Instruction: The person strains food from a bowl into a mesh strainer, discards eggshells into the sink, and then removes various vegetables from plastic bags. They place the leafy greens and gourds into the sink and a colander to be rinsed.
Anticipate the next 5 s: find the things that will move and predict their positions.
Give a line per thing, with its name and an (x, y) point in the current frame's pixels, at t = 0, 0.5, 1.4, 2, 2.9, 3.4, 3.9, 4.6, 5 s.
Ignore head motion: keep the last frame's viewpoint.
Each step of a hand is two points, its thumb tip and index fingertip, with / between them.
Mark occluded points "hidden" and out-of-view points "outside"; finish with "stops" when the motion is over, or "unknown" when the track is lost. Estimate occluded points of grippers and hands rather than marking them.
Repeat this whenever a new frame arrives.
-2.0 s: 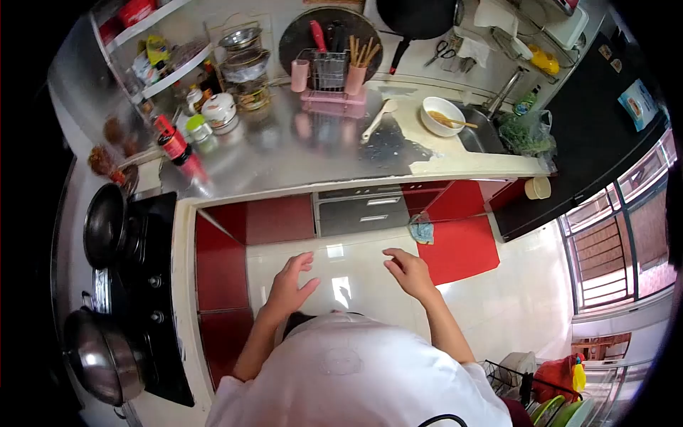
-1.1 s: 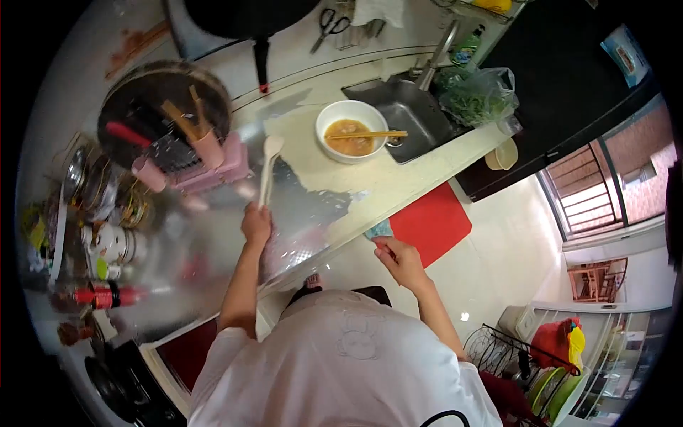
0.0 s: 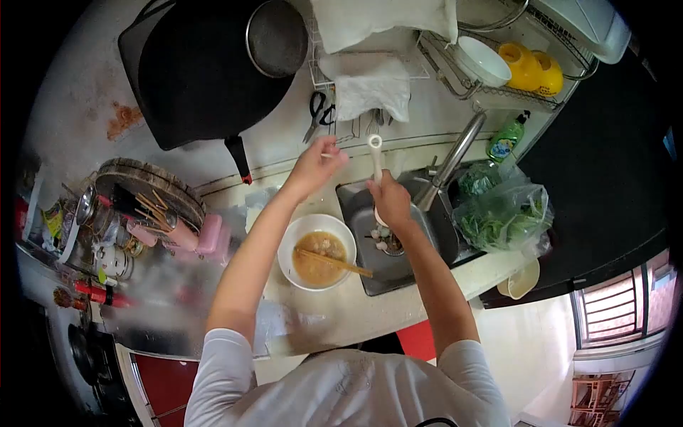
cream plastic ladle: (378, 176) (369, 154) (379, 119) (380, 129) (378, 141) stops
pair of wooden chopsticks: (335, 263) (335, 263) (335, 263) (335, 263) (332, 260) (331, 280) (331, 280) (329, 273) (299, 262)
metal mesh strainer: (277, 38) (277, 38) (277, 38) (277, 38) (277, 38) (277, 38) (274, 39) (359, 212) (387, 260)
chopped food scraps: (320, 256) (320, 256) (320, 256) (320, 256) (320, 260) (313, 265) stops
small white cloth: (371, 90) (393, 67) (409, 70) (389, 91) stops
left hand: (344, 155)/(334, 137) (362, 41)/(367, 40) (382, 65)/(367, 70) (323, 143)/(325, 139) (313, 289)/(305, 280) (301, 287)/(297, 286) (302, 287)/(296, 286) (346, 274)/(362, 275) (329, 294)/(336, 292)
right hand: (370, 182)/(380, 181) (367, 156)/(376, 159) (373, 122)/(382, 126) (366, 149)/(379, 138) (351, 276)/(353, 264) (302, 82)/(305, 77) outside (371, 216)/(371, 210) (407, 285)/(404, 267)

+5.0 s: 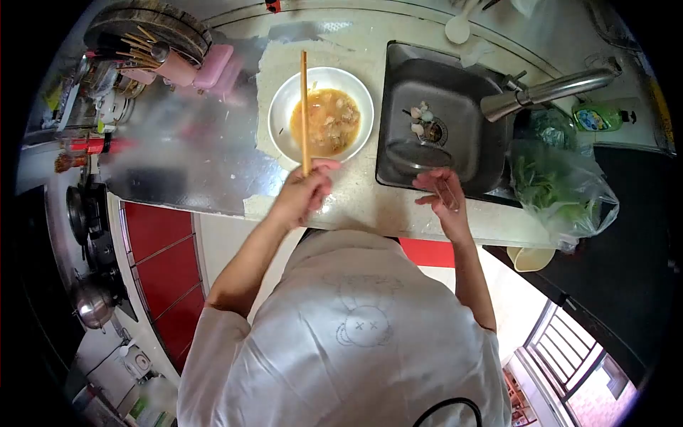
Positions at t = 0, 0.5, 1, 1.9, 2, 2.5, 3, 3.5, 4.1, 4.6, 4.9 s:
white bowl: (321, 118) (321, 118) (321, 118) (414, 104) (430, 107) (450, 104) (454, 93) (436, 86) (358, 84) (325, 81) (325, 81)
pair of wooden chopsticks: (305, 115) (291, 121) (314, 113) (404, 88) (428, 93) (452, 104) (458, 91) (430, 69) (348, 68) (311, 71) (293, 71)
metal mesh strainer: (417, 158) (414, 169) (421, 167) (428, 131) (428, 135) (426, 124) (424, 114) (435, 120) (429, 110) (429, 110) (428, 103)
chopped food scraps: (329, 121) (329, 121) (329, 121) (401, 114) (417, 120) (433, 124) (415, 116) (424, 117) (418, 107) (423, 109) (423, 103)
left hand: (325, 169)/(337, 169) (281, 156)/(278, 164) (292, 152)/(287, 140) (394, 82)/(390, 62) (417, 88)/(422, 65) (447, 92)/(462, 75) (453, 80)/(469, 62) (420, 58)/(421, 38) (313, 78)/(305, 67) (280, 92)/(275, 83) (274, 87)/(273, 81)
right hand: (427, 202)/(434, 174) (391, 217)/(396, 196) (414, 204)/(431, 189) (415, 158)/(409, 159) (417, 158)/(411, 159) (427, 145)/(423, 148) (432, 145)/(424, 145) (444, 149)/(437, 149) (441, 146)/(432, 144) (435, 145)/(427, 144) (435, 141)/(427, 140)

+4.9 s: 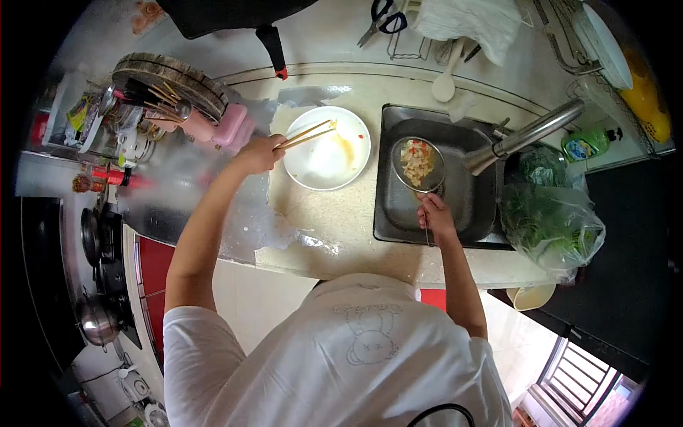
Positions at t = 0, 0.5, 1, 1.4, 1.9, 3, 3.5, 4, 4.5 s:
white bowl: (327, 148) (327, 148) (327, 148) (327, 148) (325, 148) (396, 131) (461, 114) (472, 93) (461, 93)
pair of wooden chopsticks: (299, 138) (316, 147) (318, 157) (321, 166) (315, 164) (362, 140) (387, 177) (358, 212) (384, 155)
metal mesh strainer: (417, 163) (415, 165) (417, 169) (412, 163) (402, 156) (408, 171) (420, 152) (416, 143) (425, 149)
chopped food scraps: (416, 161) (413, 163) (415, 167) (410, 159) (404, 151) (407, 169) (413, 149) (409, 138) (418, 144)
left hand: (283, 153)/(282, 146) (300, 165)/(300, 160) (298, 182)/(296, 173) (288, 181)/(284, 164) (306, 169)/(313, 177) (356, 126)/(358, 105) (406, 128)/(420, 107) (374, 121)/(381, 83) (384, 111)/(404, 82)
right hand: (425, 198)/(418, 197) (421, 200)/(415, 199) (424, 205)/(417, 202) (419, 200)/(412, 197) (406, 193)/(403, 194) (408, 201)/(406, 206) (421, 193)/(414, 195) (421, 192)/(412, 192) (431, 198)/(421, 199)

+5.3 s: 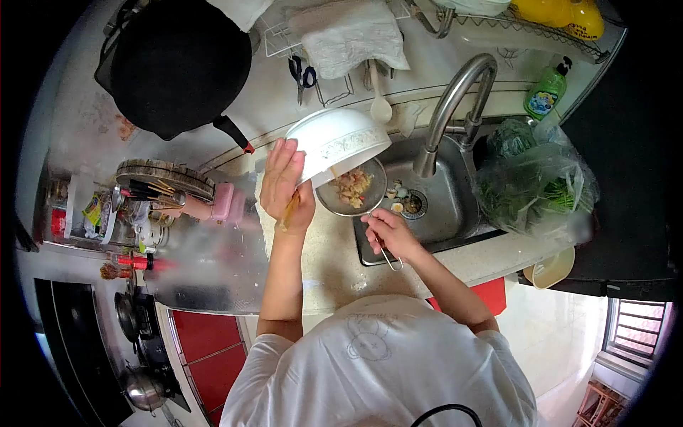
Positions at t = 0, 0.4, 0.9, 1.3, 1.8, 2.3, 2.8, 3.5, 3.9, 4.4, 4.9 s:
white bowl: (334, 144) (314, 147) (305, 179) (299, 177) (293, 179) stops
pair of wooden chopsticks: (290, 209) (282, 177) (285, 195) (282, 194) (278, 195) (294, 190) (300, 203) (295, 195) (289, 211) (293, 197) (298, 196)
metal mesh strainer: (351, 185) (361, 194) (377, 196) (370, 194) (357, 187) (350, 180) (356, 179) (353, 181) (351, 179) stops
chopped food scraps: (351, 186) (360, 191) (375, 194) (369, 192) (354, 184) (348, 178) (355, 177) (352, 180) (349, 177) stops
left hand: (298, 166)/(301, 151) (272, 163)/(262, 148) (269, 186)/(265, 182) (264, 184)/(263, 185) (272, 183)/(280, 187) (293, 182)/(298, 188) (304, 194)/(308, 198) (295, 190)/(299, 195) (291, 203)/(295, 203) (292, 193)/(297, 198) (298, 190)/(302, 196)
right hand: (370, 219)/(363, 222) (383, 229)/(376, 232) (396, 226)/(390, 229) (390, 222)/(385, 225) (375, 214)/(375, 218) (369, 208)/(371, 214) (371, 207)/(373, 213) (370, 209)/(371, 215) (367, 208)/(368, 213) (365, 204)/(367, 210) (364, 203)/(366, 209)

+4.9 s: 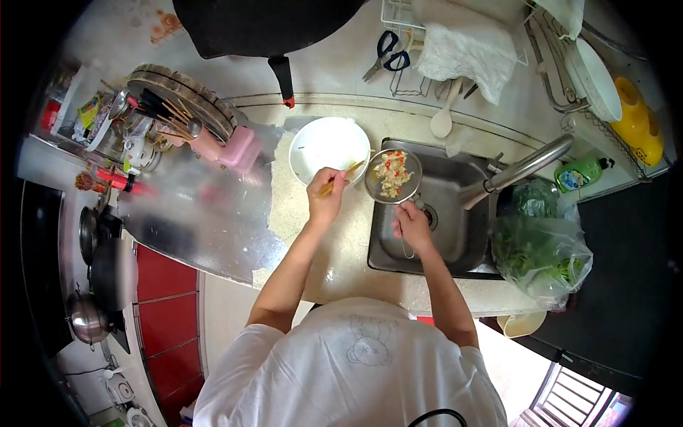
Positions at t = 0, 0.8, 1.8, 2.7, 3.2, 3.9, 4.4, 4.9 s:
pair of wooden chopsticks: (339, 177) (319, 175) (320, 181) (321, 177) (329, 173) (316, 176) (315, 180) (318, 164)
metal mesh strainer: (393, 175) (398, 177) (396, 180) (395, 177) (399, 187) (411, 200) (451, 220) (409, 196)
chopped food scraps: (392, 173) (397, 175) (395, 178) (394, 174) (398, 184) (410, 197) (451, 218) (411, 193)
left hand: (341, 172)/(341, 179) (326, 170)/(324, 173) (326, 173)/(324, 179) (319, 164)/(322, 171) (333, 164)/(333, 171) (315, 168)/(315, 173) (317, 192)/(305, 187) (403, 227)/(406, 230)
right hand: (397, 208)/(397, 215) (403, 209)/(399, 212) (400, 213)/(397, 217) (401, 211)/(397, 214) (403, 217)/(401, 222) (417, 233)/(411, 235) (451, 244)/(445, 244) (409, 230)/(407, 224)

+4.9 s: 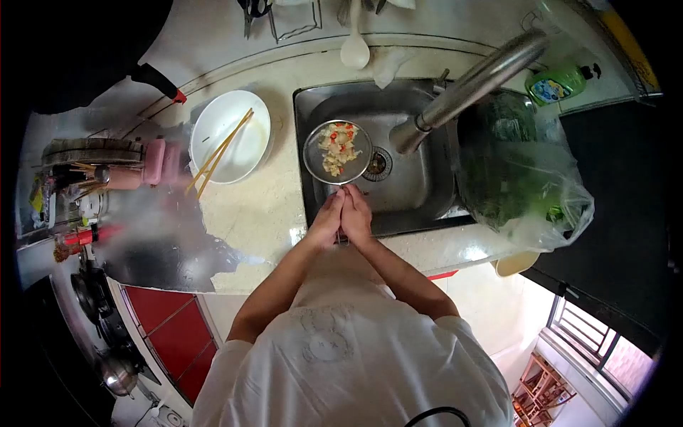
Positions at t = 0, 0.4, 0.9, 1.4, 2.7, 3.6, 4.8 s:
metal mesh strainer: (337, 152) (334, 150) (332, 163) (345, 159) (318, 139) (318, 143) (320, 159)
chopped food scraps: (338, 147) (335, 146) (331, 159) (342, 156) (316, 129) (316, 133) (318, 150)
broken eggshells: hidden hidden hidden (359, 140) (330, 143) (329, 148) (330, 167)
metal drain basket: (377, 164) (377, 164) (377, 164) (377, 164) (377, 164) (374, 163) (384, 197)
left hand: (338, 191)/(347, 191) (336, 189)/(342, 192) (334, 204)/(336, 207) (343, 195)/(343, 195) (319, 185)/(322, 184) (318, 190)/(321, 188) (315, 208)/(317, 205)
right hand: (346, 192)/(343, 185) (366, 183)/(366, 164) (354, 161)/(355, 147) (354, 151)/(355, 136) (380, 183)/(377, 172) (371, 172)/(373, 164) (390, 199)/(397, 188)

